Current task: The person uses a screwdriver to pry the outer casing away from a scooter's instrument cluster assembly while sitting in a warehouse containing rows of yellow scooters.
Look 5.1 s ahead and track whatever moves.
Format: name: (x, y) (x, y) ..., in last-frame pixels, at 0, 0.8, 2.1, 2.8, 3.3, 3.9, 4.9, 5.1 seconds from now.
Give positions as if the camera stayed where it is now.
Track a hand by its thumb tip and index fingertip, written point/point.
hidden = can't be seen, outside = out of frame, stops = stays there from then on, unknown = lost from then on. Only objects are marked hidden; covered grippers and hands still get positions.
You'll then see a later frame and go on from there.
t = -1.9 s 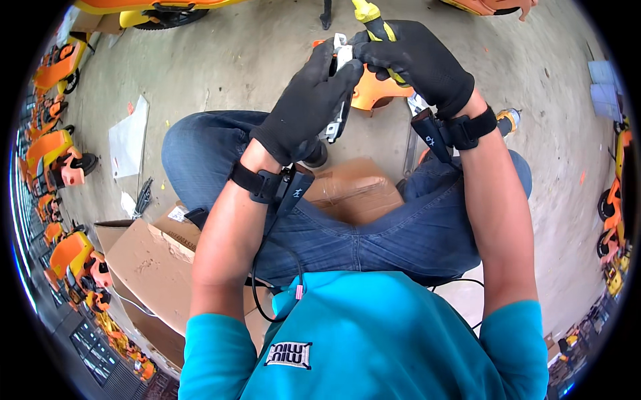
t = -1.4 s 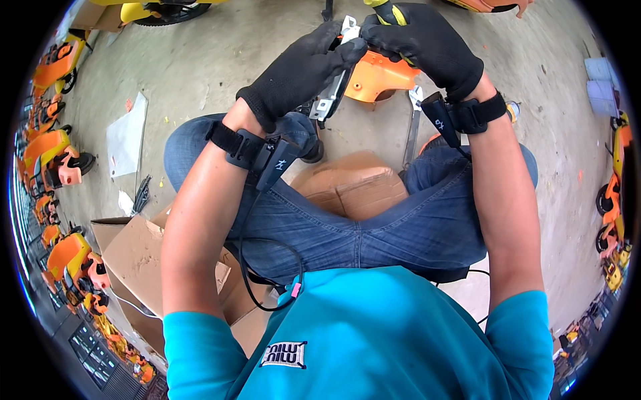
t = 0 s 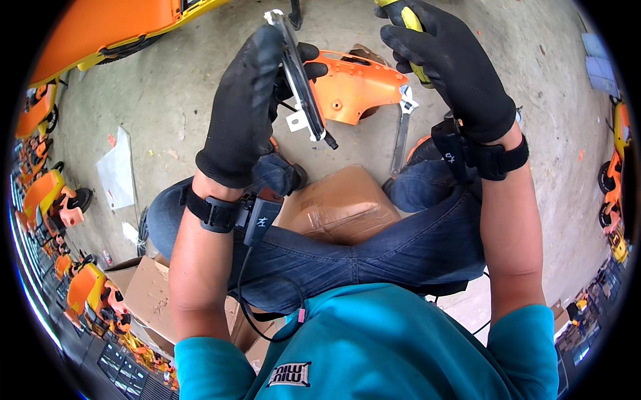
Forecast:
yellow-handled screwdriver: (391, 5) (408, 18) (379, 36) (392, 31) hidden hidden (375, 36) (387, 40)
black instrument cluster with white mounting tabs: (298, 80) (241, 76) (216, 67) (230, 72) hidden hidden (235, 67) (251, 69)
left hand: (261, 44)/(295, 30) (171, 47)/(253, 18) (176, 46)/(227, 15) (183, 43)/(234, 20) (437, 383)/(492, 70) outside/(615, 256) (188, 37)/(250, 21) (212, 34)/(262, 25)
right hand: (390, 32)/(380, 23) (484, 22)/(463, 12) (458, 26)/(431, 29) (465, 28)/(445, 11) (454, 7)/outside (437, 5)/(436, 6) (456, 35)/(434, 19) (448, 26)/(427, 21)

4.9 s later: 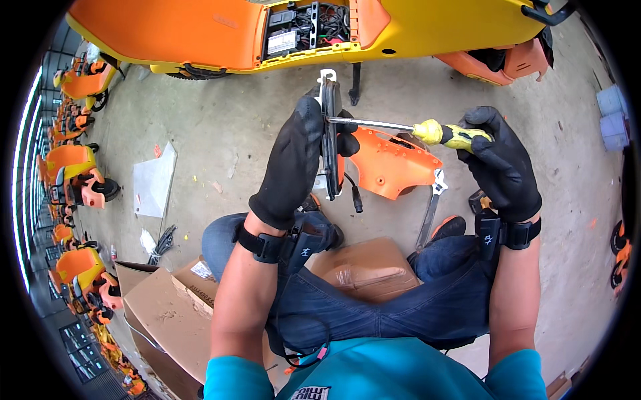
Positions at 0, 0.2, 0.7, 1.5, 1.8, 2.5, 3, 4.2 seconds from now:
left hand: (306, 101)/(342, 100) (321, 105)/(347, 105) (304, 97)/(338, 97) (310, 104)/(332, 84) (308, 111)/(330, 89) (310, 105)/(329, 94) (316, 108)/(332, 96) (313, 107)/(339, 108)
right hand: (482, 134)/(469, 120) (477, 126)/(464, 120) (488, 128)/(471, 125) (481, 163)/(470, 125) (470, 143)/(457, 127) (476, 132)/(466, 114) (489, 118)/(470, 106) (488, 117)/(466, 106)

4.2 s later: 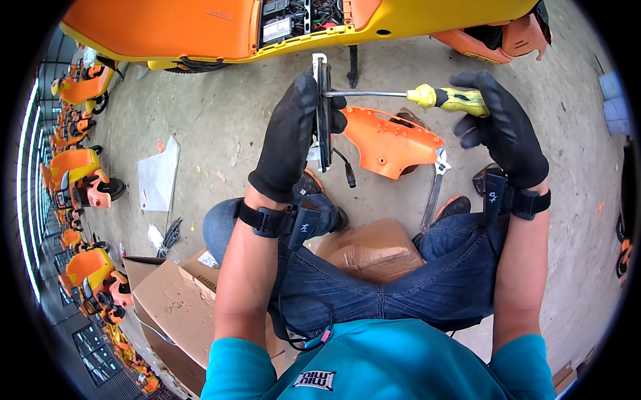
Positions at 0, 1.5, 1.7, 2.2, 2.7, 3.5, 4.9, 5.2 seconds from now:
yellow-handled screwdriver: (423, 96) (419, 94) (420, 89) (431, 91) (438, 103) (405, 113) (427, 75) (430, 78)
black instrument cluster with white mounting tabs: (322, 112) (320, 114) (322, 115) (326, 115) (373, 142) (379, 155) (344, 116) (319, 105)
left hand: (305, 84)/(331, 85) (301, 80)/(332, 92) (303, 82)/(335, 98) (301, 79)/(335, 82) (371, 109)/(385, 119) (384, 119)/(393, 131) (316, 84)/(351, 85) (279, 73)/(331, 67)
right hand: (482, 87)/(459, 78) (482, 89)/(460, 80) (482, 86)/(462, 71) (497, 81)/(472, 76) (406, 133)/(402, 119) (394, 139)/(399, 122) (432, 109)/(432, 88) (464, 108)/(451, 79)

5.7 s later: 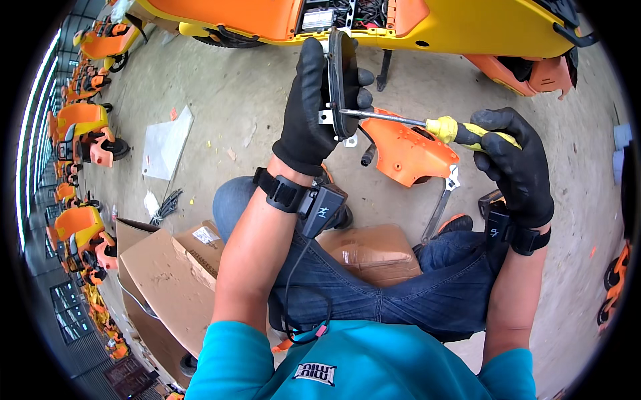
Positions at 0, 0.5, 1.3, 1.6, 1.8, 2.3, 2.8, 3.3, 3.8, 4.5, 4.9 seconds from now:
yellow-handled screwdriver: (443, 128) (439, 128) (433, 124) (435, 121) (434, 121) (436, 114) (432, 115) (443, 117) stops
black instrument cluster with white mounting tabs: (342, 84) (343, 86) (341, 87) (342, 88) (342, 89) (343, 92) (340, 93) (350, 97) stops
left hand: (302, 48)/(354, 49) (311, 49)/(357, 50) (316, 47)/(355, 54) (322, 47)/(358, 57) (324, 50)/(355, 58) (328, 51)/(355, 70) (320, 56)/(351, 59) (332, 57)/(360, 63) (337, 64)/(363, 65) stops
right hand: (484, 134)/(476, 120) (484, 134)/(470, 126) (483, 125)/(464, 123) (486, 121)/(472, 114) (476, 121)/(465, 112) (489, 115)/(478, 104) (495, 117)/(478, 99) (503, 114)/(485, 99) stops

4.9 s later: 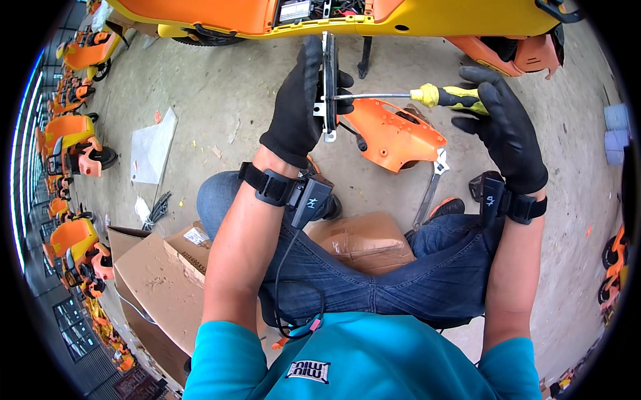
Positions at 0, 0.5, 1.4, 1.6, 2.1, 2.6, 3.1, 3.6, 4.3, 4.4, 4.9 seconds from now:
yellow-handled screwdriver: (426, 95) (426, 100) (428, 95) (430, 92) (444, 82) (463, 64) (452, 84) (439, 103) (424, 110) (424, 112) (414, 120)
black instrument cluster with white mounting tabs: (329, 86) (330, 87) (331, 88) (332, 89) (335, 86) (379, 118) (356, 81) (334, 72) (317, 64) (323, 65) (313, 65)
left hand: (307, 50)/(337, 52) (308, 49)/(338, 54) (308, 52)/(341, 55) (308, 53)/(346, 58) (305, 48)/(355, 68) (377, 83)/(386, 104) (332, 47)/(377, 67) (308, 33)/(360, 49) (294, 33)/(330, 30) (301, 35)/(333, 33) (292, 33)/(325, 31)
right hand: (488, 91)/(466, 81) (483, 88)/(464, 81) (493, 99)/(474, 81) (495, 98)/(476, 80) (507, 96)/(488, 77) (524, 92)/(510, 73) (519, 92)/(498, 76) (493, 95)/(479, 84) (477, 101)/(467, 109) (474, 100)/(467, 108) (464, 126)/(452, 111)

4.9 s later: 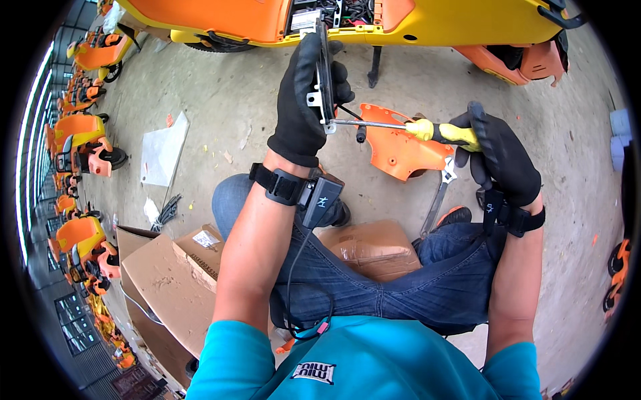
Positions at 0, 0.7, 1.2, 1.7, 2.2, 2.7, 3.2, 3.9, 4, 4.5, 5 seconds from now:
yellow-handled screwdriver: (421, 129) (420, 123) (421, 127) (425, 125) (425, 119) (428, 117) (431, 116) (426, 123) (427, 121) (428, 120) (435, 115)
black instrument cluster with white mounting tabs: (324, 76) (325, 81) (329, 81) (332, 83) stops
left hand: (305, 45)/(336, 43) (306, 48)/(333, 43) (309, 49)/(338, 47) (316, 49)/(348, 57) (312, 49)/(346, 57) (315, 48)/(346, 59) (317, 50)/(348, 59) (314, 49)/(345, 60) stops
right hand: (468, 135)/(458, 121) (475, 116)/(459, 118) (468, 119)/(455, 117) (474, 110)/(456, 110) (475, 107)/(460, 101) (477, 106)/(462, 96) (485, 106)/(469, 96) (482, 105)/(460, 108) (485, 104)/(463, 104) (483, 108)/(465, 103) (491, 106)/(474, 101)

